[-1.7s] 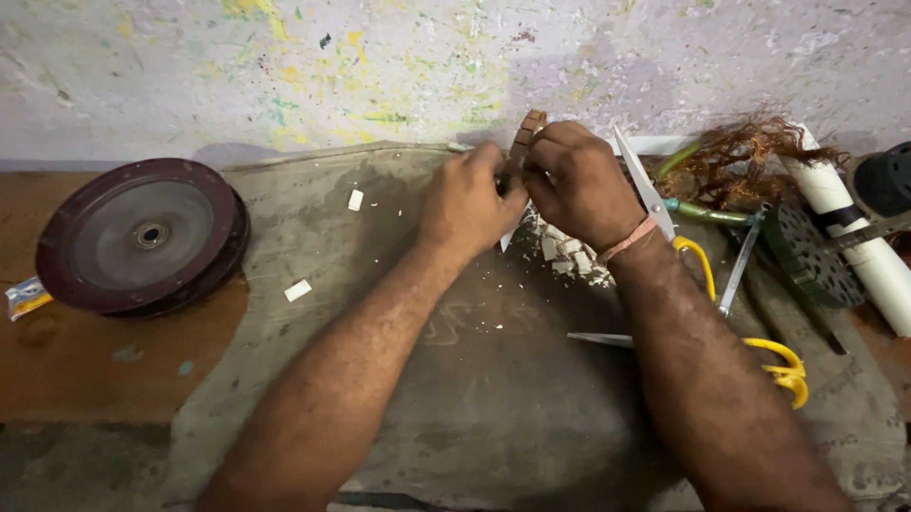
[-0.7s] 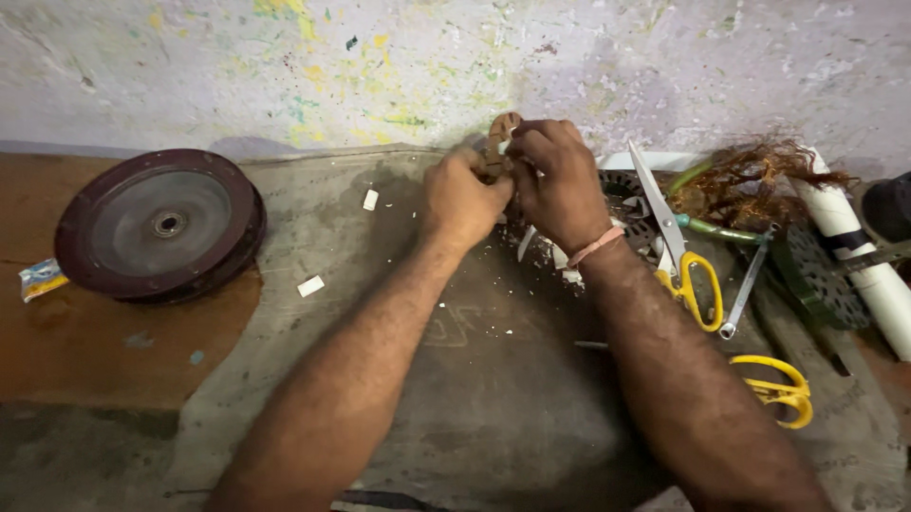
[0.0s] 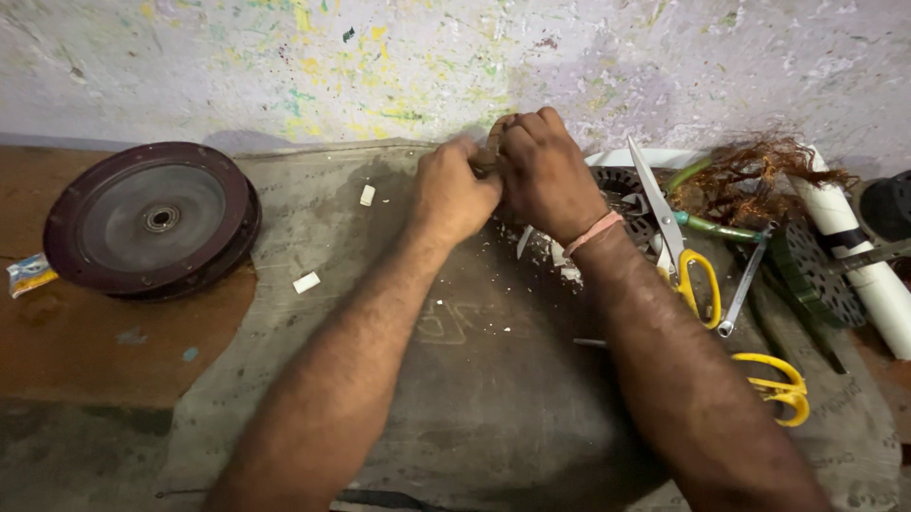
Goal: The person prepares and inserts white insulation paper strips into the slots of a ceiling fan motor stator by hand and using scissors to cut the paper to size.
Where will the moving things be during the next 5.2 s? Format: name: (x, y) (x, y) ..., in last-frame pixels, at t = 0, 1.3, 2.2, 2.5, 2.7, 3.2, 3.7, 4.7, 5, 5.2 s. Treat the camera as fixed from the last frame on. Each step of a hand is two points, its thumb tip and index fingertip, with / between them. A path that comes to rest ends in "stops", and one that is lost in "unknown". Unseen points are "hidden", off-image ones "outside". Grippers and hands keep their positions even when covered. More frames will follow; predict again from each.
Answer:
brown slotted stator with white paper inserts: (495, 148) (546, 159) stops
left hand: (490, 175)/(478, 163) (540, 194)/(531, 157) (535, 189)/(530, 159) (537, 193)/(532, 160) (535, 191)/(528, 158) (535, 188)/(528, 157) (535, 188)/(531, 155) (529, 169)/(524, 155) (533, 170)/(530, 152) (532, 170)/(531, 151)
right hand: (504, 157)/(502, 143) (561, 175)/(561, 168) (546, 179)/(552, 170) (562, 176)/(560, 157) (560, 177)/(554, 157) (562, 167)/(566, 150) (563, 169)/(561, 158) (550, 162)/(561, 157) (563, 173)/(565, 161) (554, 170)/(564, 163)

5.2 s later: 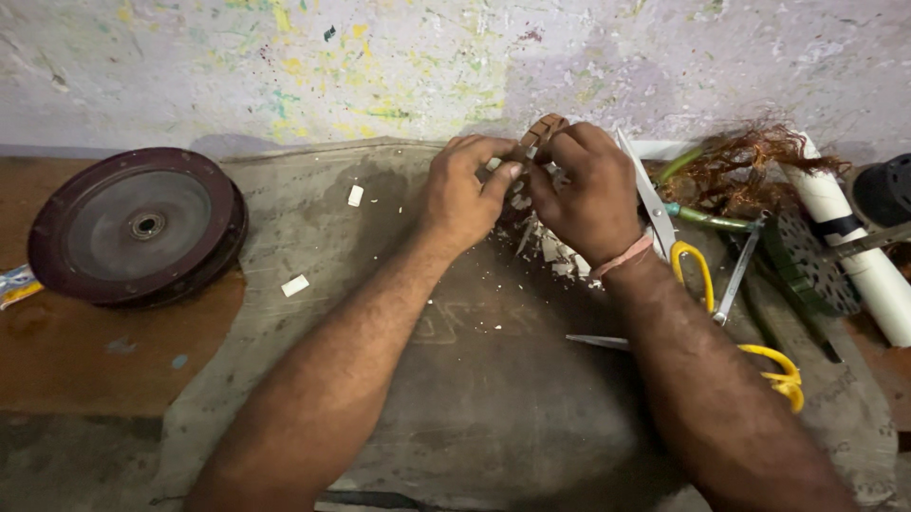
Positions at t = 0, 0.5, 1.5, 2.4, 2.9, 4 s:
small white insulation paper piece: (530, 152) hidden hidden (535, 160) (531, 164) (547, 159)
left hand: (514, 167)/(513, 148) (517, 172)/(514, 150) (514, 169)/(504, 159) (518, 176)/(519, 158) (522, 176)/(515, 155) (489, 158)/(482, 145)
right hand: (535, 166)/(544, 159) (537, 165)/(542, 160) (529, 169)/(528, 156) (552, 154)/(554, 148) (547, 163)/(545, 156) (565, 147)/(570, 150)

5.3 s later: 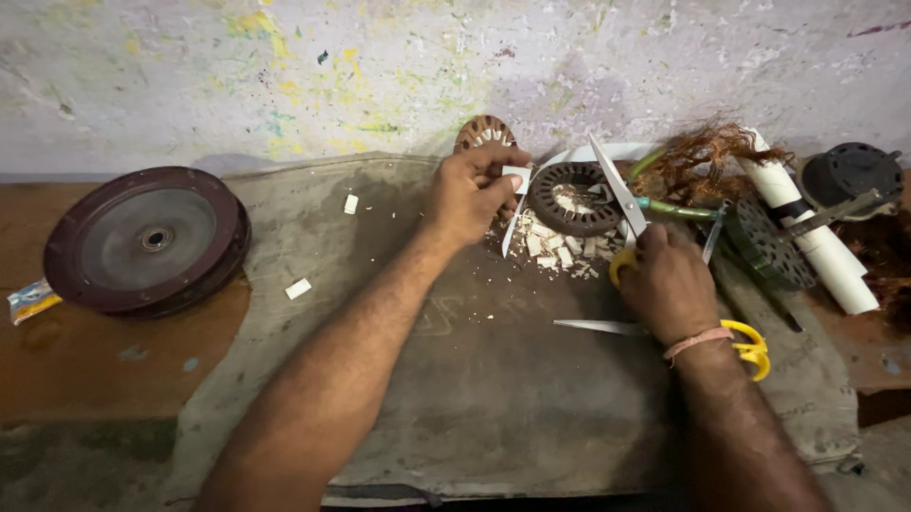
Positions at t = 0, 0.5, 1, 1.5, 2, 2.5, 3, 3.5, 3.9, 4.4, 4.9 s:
small white insulation paper piece: (515, 179) (495, 160) (485, 146) (477, 140) (477, 141) (475, 140) (476, 140) (493, 177) (557, 300) (559, 314) (557, 315)
large yellow-handled scissors: (636, 228) (594, 232) (533, 251) (531, 252) (531, 254) (530, 254) (530, 256) (632, 225) (668, 226) (659, 225) (659, 225)
left hand: (517, 182)/(524, 159) (495, 163)/(497, 137) (487, 149)/(486, 132) (483, 143)/(482, 126) (483, 143)/(482, 124) (482, 142)/(481, 122) (481, 143)/(480, 124) (500, 182)/(504, 156) (547, 290)/(572, 284) (548, 307)/(555, 269) (549, 307)/(547, 291)
right hand: (629, 264)/(645, 243) (602, 276)/(604, 221) (557, 326)/(536, 269) (547, 323)/(535, 268) (547, 328)/(535, 269) (548, 327)/(535, 270) (546, 325)/(535, 276) (633, 273)/(641, 241) (673, 259)/(675, 253) (575, 314)/(568, 297) (567, 314)/(556, 300)

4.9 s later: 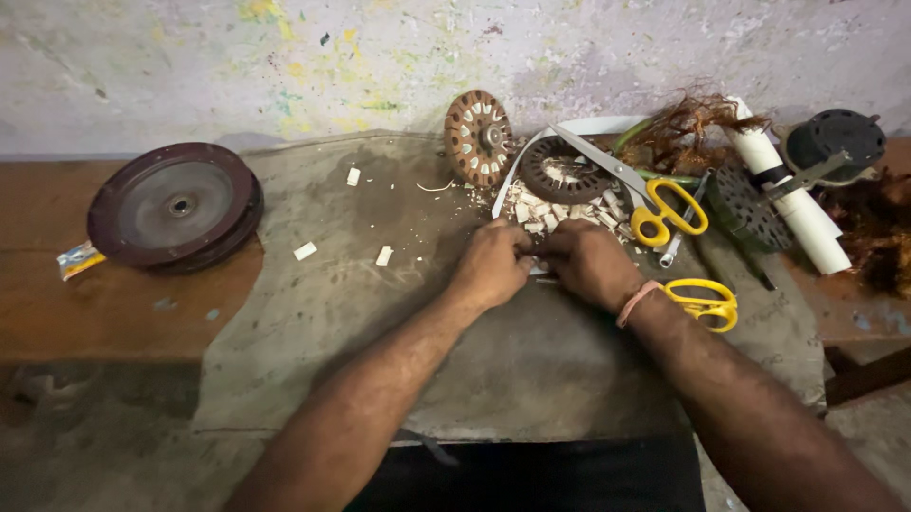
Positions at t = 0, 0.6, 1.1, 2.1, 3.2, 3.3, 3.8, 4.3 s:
left hand: (531, 259)/(529, 244) (528, 260)/(526, 259) (524, 262)/(523, 264) (515, 271)/(524, 268) (540, 276)/(533, 269) stops
right hand: (546, 264)/(536, 251) (549, 265)/(545, 259) (553, 265)/(545, 262) (575, 281)/(546, 266) (563, 252)/(571, 247) (558, 255)/(570, 247) (555, 259)/(553, 250) (561, 254)/(572, 246)

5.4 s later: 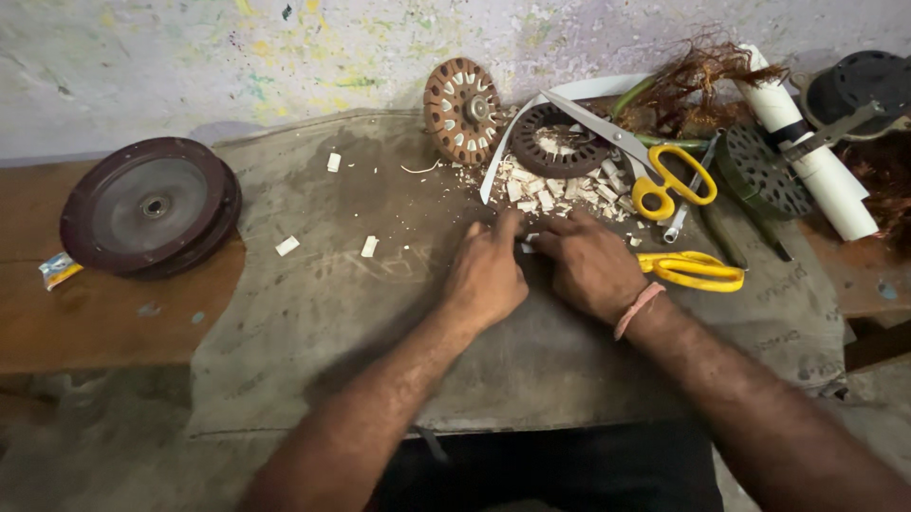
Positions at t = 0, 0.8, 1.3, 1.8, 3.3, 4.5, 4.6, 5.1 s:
smaller yellow-handled scissors: (641, 262) (648, 268) (648, 273) (648, 273) (648, 273) (648, 273) (648, 273) (652, 279)
left hand: (510, 264)/(515, 215) (515, 253)/(520, 219) (518, 248)/(524, 216) (526, 244)/(524, 241) (520, 254)/(520, 251) (514, 256)/(521, 255) (509, 258)/(524, 255) (527, 268)/(525, 257)
right hand: (565, 264)/(533, 246) (569, 286)/(543, 258) (567, 285)/(565, 272) (560, 259)/(560, 241) (547, 257)/(541, 250) (570, 272)/(546, 256) (577, 272)/(549, 253) (591, 290)/(582, 273)

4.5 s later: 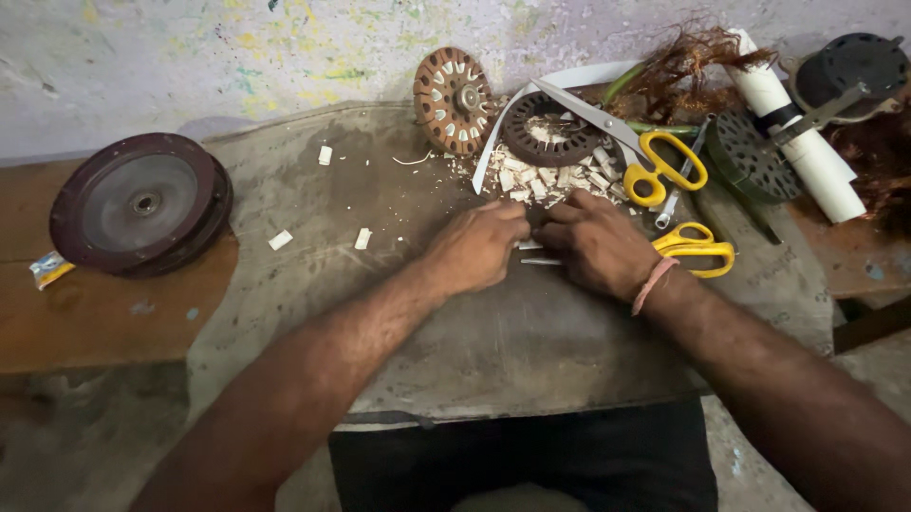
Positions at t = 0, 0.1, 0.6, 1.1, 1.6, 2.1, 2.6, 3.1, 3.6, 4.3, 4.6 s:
smaller yellow-handled scissors: (646, 255) (646, 255) (649, 262) (668, 260) (655, 235) (650, 232) (648, 250) (642, 255) (645, 254) (655, 270) (661, 286)
left hand: (510, 241)/(517, 241) (505, 244)/(520, 240) (523, 254)/(521, 242) (544, 247)/(535, 240) (536, 261)/(525, 246) (536, 257)/(522, 243) (546, 271)/(526, 248) (505, 245)/(515, 200) (500, 256)/(524, 196) (528, 236)/(528, 208) (530, 238)/(532, 200)
right hand: (567, 256)/(543, 241) (574, 257)/(545, 238) (588, 274)/(579, 257) (565, 240)/(573, 233) (553, 231)/(561, 221) (555, 226)/(558, 222) (559, 221)/(560, 211) (565, 259)/(537, 230) (563, 255)/(539, 241) (573, 274)/(541, 250) (573, 278)/(555, 260)

